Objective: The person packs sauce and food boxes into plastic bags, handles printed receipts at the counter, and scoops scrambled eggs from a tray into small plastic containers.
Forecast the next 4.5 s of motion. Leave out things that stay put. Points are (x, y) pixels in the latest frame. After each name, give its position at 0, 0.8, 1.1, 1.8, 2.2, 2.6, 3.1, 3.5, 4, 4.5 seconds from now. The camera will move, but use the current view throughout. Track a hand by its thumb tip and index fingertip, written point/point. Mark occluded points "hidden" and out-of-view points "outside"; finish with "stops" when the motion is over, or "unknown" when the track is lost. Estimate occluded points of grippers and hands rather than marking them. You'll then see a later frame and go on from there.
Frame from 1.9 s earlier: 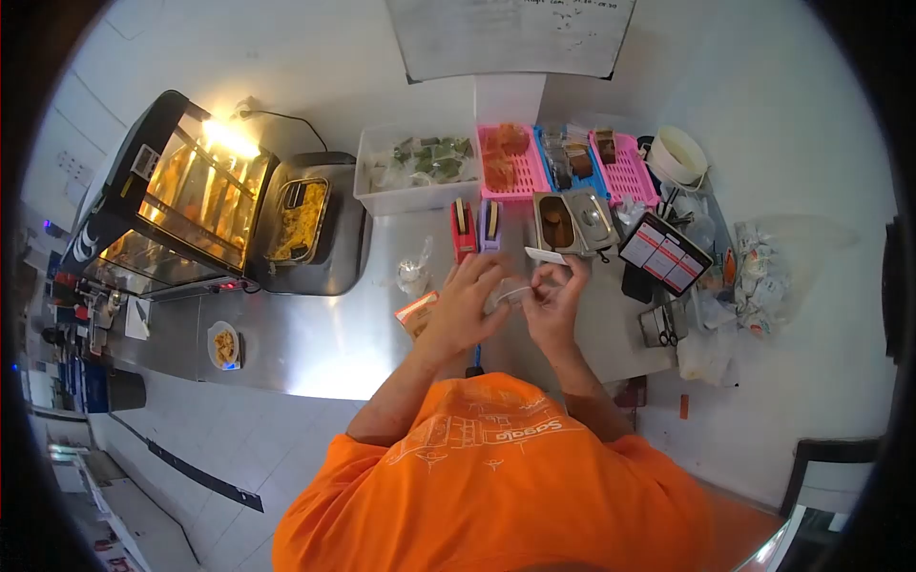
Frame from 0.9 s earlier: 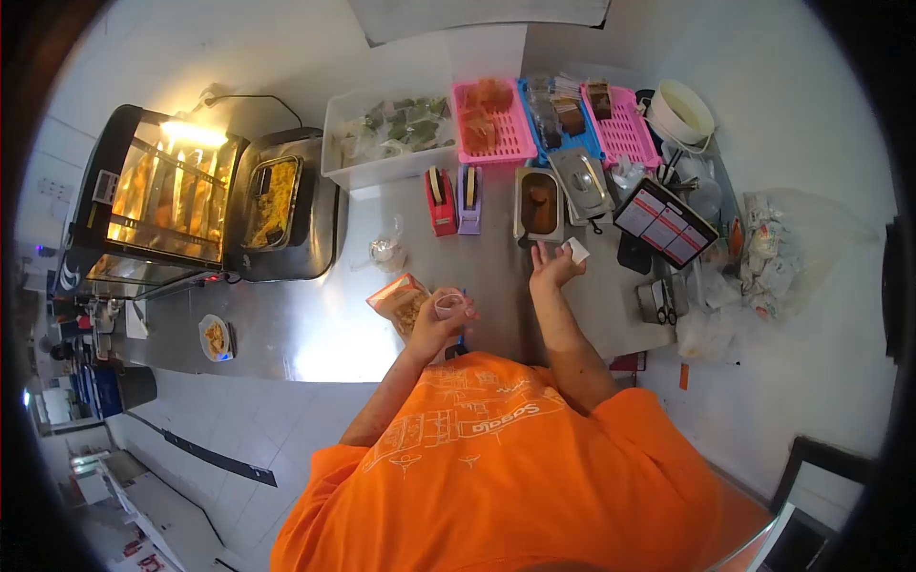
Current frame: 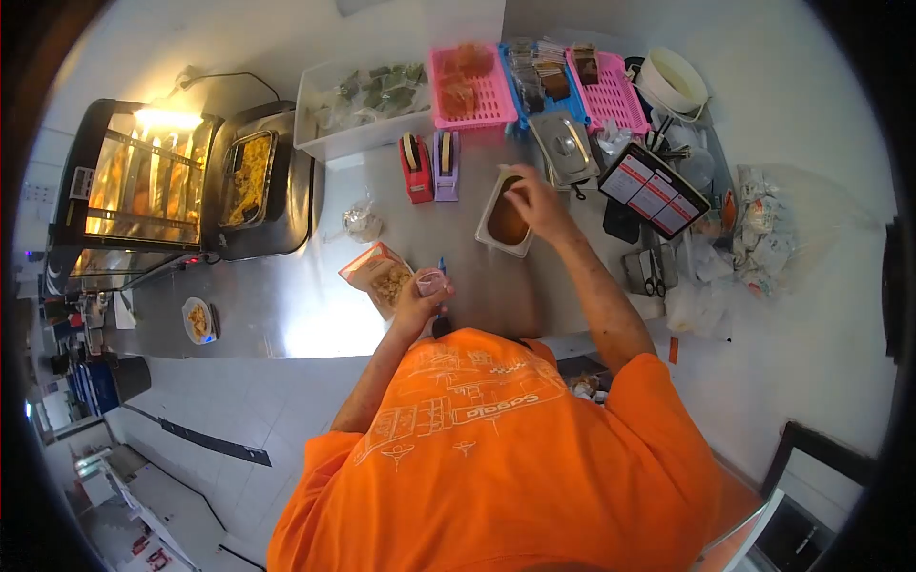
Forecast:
small clear sauce pouch: (431, 283) (458, 242) (476, 231) (509, 220) (500, 210) (504, 210) (502, 215) (484, 234) (437, 267) (408, 286)
white printed label: hidden (595, 238) (602, 244) (599, 221) (642, 218) (606, 195) (532, 191) (514, 204) (462, 225) (449, 232)
dark sauce ladle: hidden (535, 231) (543, 230) (552, 220) (565, 206) (540, 217) stops
left hand: (449, 292)/(442, 275) (462, 252)/(462, 240) (478, 241)/(476, 231) (514, 229)/(517, 221) (502, 221)/(502, 212) (491, 211)/(502, 200) (491, 224)/(495, 211) (477, 249)/(468, 221) (421, 279)/(413, 269) (406, 316)/(402, 306)
right hand: (513, 198)/(515, 171) (585, 232)/(602, 236) (593, 236)/(608, 244) (582, 224)/(608, 217) (626, 215)/(648, 218) (572, 212)/(611, 205) (526, 216)/(544, 188) (506, 231)/(526, 197) (457, 257)/(477, 213) (443, 271)/(454, 219)

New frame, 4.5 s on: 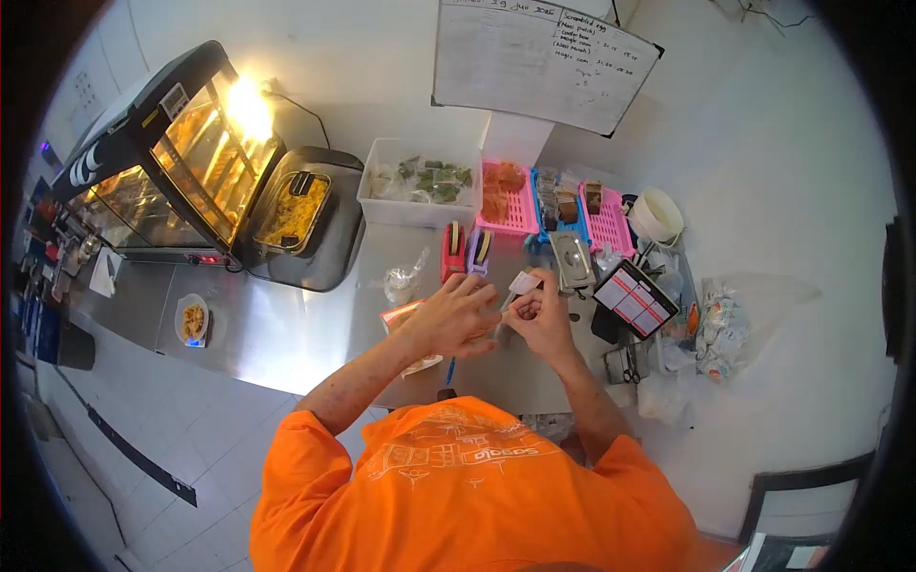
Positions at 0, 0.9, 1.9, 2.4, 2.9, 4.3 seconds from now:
small clear sauce pouch: (491, 314) (451, 329) (418, 327) (419, 332) (407, 343) hidden
white printed label: (524, 283) (489, 275) (448, 294) (451, 292) (433, 319) (456, 305)
left hand: (489, 333)/(489, 324) (442, 326)/(429, 306) (416, 320)/(419, 322) (419, 328)/(421, 326) (388, 327)/(397, 331) (424, 336)/(427, 312)
right hand: (511, 312)/(531, 274) (470, 324)/(504, 275) (433, 330)/(459, 288) (432, 335)/(460, 290) (427, 339)/(438, 310) (437, 332)/(464, 308)

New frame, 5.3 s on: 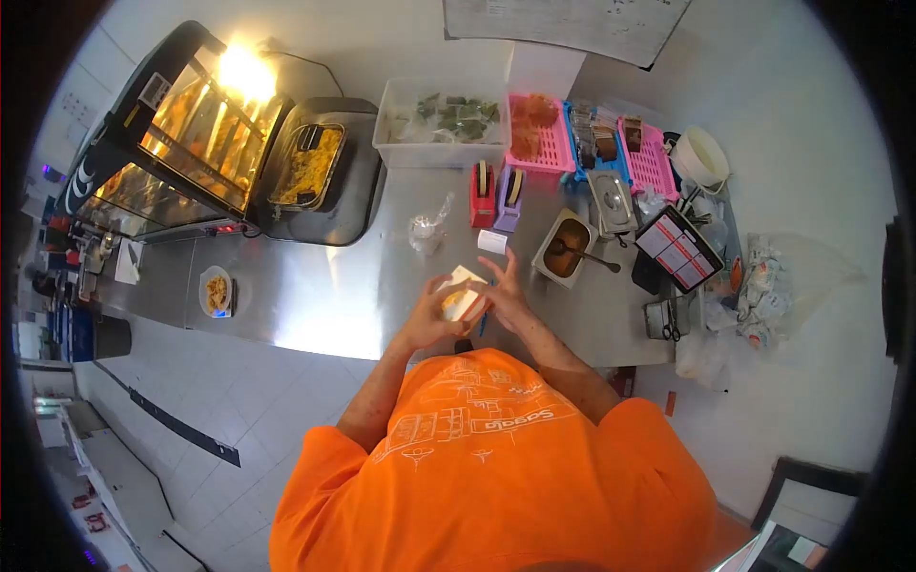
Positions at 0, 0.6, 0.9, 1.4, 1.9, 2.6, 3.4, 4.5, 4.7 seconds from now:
white printed label: (492, 242) (524, 241) (476, 275) (479, 273) (483, 273) (452, 287) hidden hidden hidden
orange and white food box: (461, 295) (454, 259) (462, 254) (467, 255) (476, 262) (452, 282) (397, 264) (430, 278) (430, 278)
left hand: (464, 326)/(463, 285) (462, 284)/(443, 245) (479, 280)/(452, 243) (478, 284)/(457, 245) (487, 293)/(462, 246) (458, 315)/(444, 272) (394, 288)/(398, 273) (613, 334)/(616, 326) (652, 325)/(658, 311)
right hand: (474, 282)/(505, 248) (541, 226)/(534, 217) (481, 261)/(493, 252) (479, 262)/(499, 249) (488, 255)/(537, 201) (473, 278)/(484, 255) (462, 327)/(471, 300) (706, 359)/(700, 363) (723, 359)/(720, 364)

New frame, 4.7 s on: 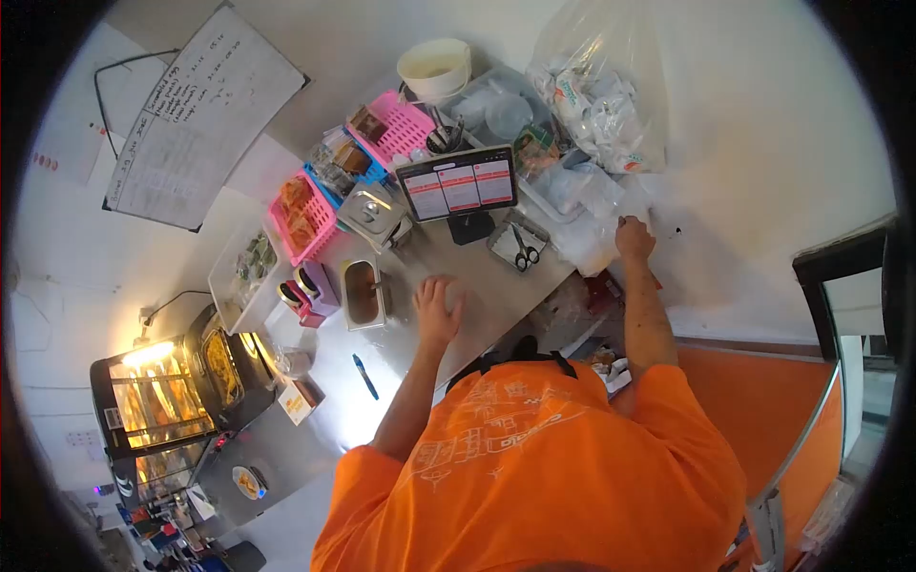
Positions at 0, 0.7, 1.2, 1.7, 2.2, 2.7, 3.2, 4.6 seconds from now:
clear plastic carrier bag: (604, 233) (603, 231) (608, 227) (613, 236) (627, 224) (662, 206) (587, 288) (291, 459)
left hand: (460, 294)/(452, 278) (467, 237)/(487, 202) (463, 264)/(469, 234) (474, 326)/(474, 304) (611, 262)/(619, 230) (612, 247)/(604, 225) (560, 283)/(563, 233) (263, 472)/(259, 472)
right hand: (622, 218)/(627, 224) (612, 232)/(612, 242) (617, 217)/(617, 226) (625, 219)/(625, 230) (627, 225)/(624, 229) (719, 218)/(724, 200) (652, 300)/(647, 279) (312, 436)/(324, 441)

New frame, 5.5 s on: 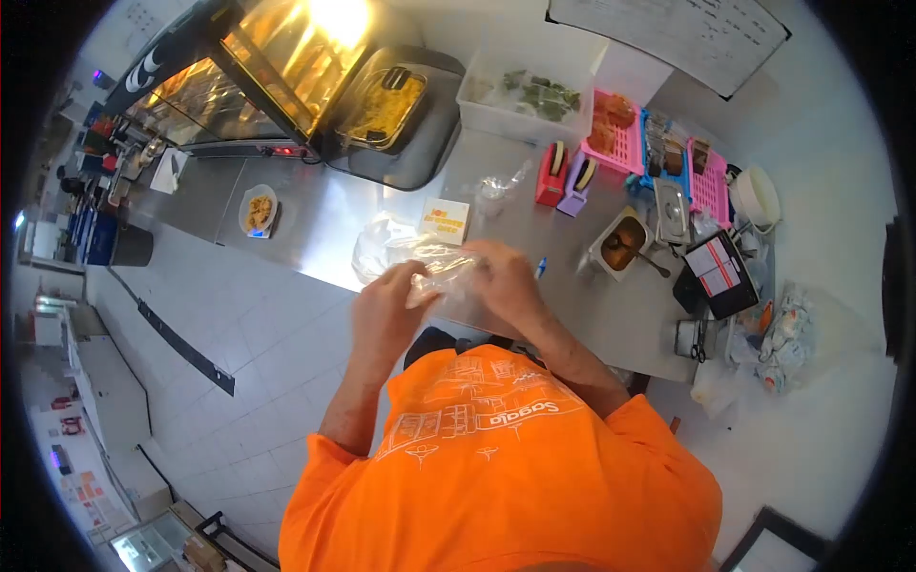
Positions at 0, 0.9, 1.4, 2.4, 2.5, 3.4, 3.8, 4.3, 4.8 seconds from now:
orange and white food box: (444, 222) (444, 222) (439, 219) (351, 209) (378, 219) (353, 198) (319, 190) stops
clear plastic carrier bag: (412, 260) (334, 259) (340, 233) (409, 226) (403, 229) (381, 234) (359, 226) (341, 205) (343, 201)
left hand: (434, 288)/(421, 275) (269, 288)/(276, 286) (298, 224)/(308, 228) (363, 223)/(375, 231) (362, 221)/(375, 225) (343, 250)/(338, 234) (323, 232)/(317, 207) (301, 205)/(299, 180) (304, 194)/(298, 163)
right hand: (480, 278)/(476, 239) (395, 247)/(385, 250) (417, 236)/(438, 211) (358, 240)/(379, 198) (381, 245)/(396, 207) (394, 233)/(400, 203) (428, 179)/(450, 170) (396, 175)/(400, 164) (410, 162)/(416, 157)

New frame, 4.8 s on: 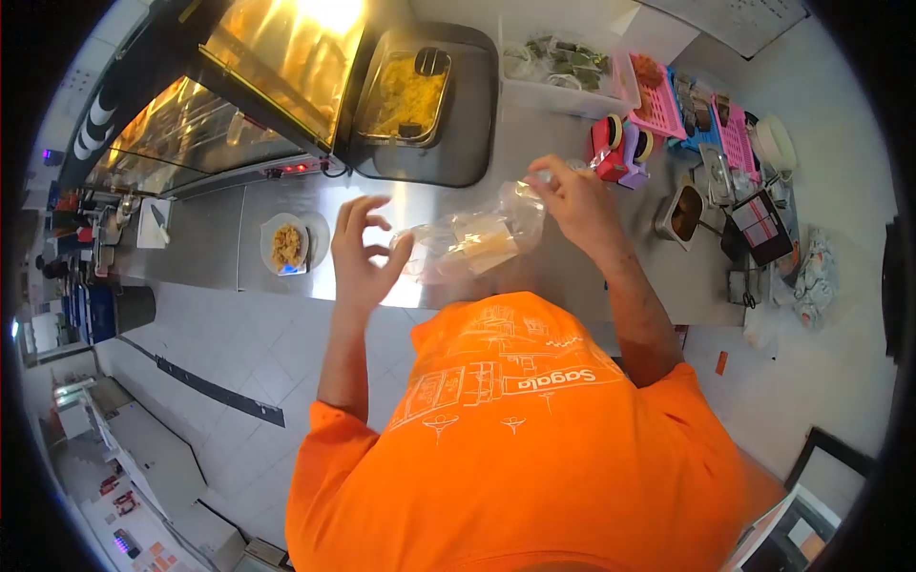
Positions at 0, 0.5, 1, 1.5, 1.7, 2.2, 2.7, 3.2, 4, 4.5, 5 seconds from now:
orange and white food box: (484, 242) (491, 247) (554, 241) (659, 232) (679, 235) (546, 249) (550, 268) (548, 261) (535, 263) (526, 263) (524, 260)
clear plastic carrier bag: (469, 240) (481, 211) (474, 242) (585, 227) (607, 215) (489, 231) (512, 262) (515, 264) (508, 271) (483, 241) (483, 239)
left hand: (411, 240)/(391, 200) (482, 242)/(475, 206) (523, 227)/(525, 221) (571, 188)/(588, 202) (597, 199)/(589, 183) (515, 239)/(500, 228) (525, 275)/(523, 274) (515, 279)/(518, 274) (502, 278)/(503, 264) (510, 270)/(507, 270) (507, 269)/(505, 270)
right hand: (542, 180)/(541, 172) (482, 226)/(478, 192) (479, 255)/(472, 236) (626, 258)/(641, 232) (670, 252)/(648, 216) (761, 278)/(761, 280) (749, 276)/(749, 278) (763, 260)/(762, 255) (522, 269)/(518, 262) (594, 153)/(605, 160) (567, 189)/(570, 173)

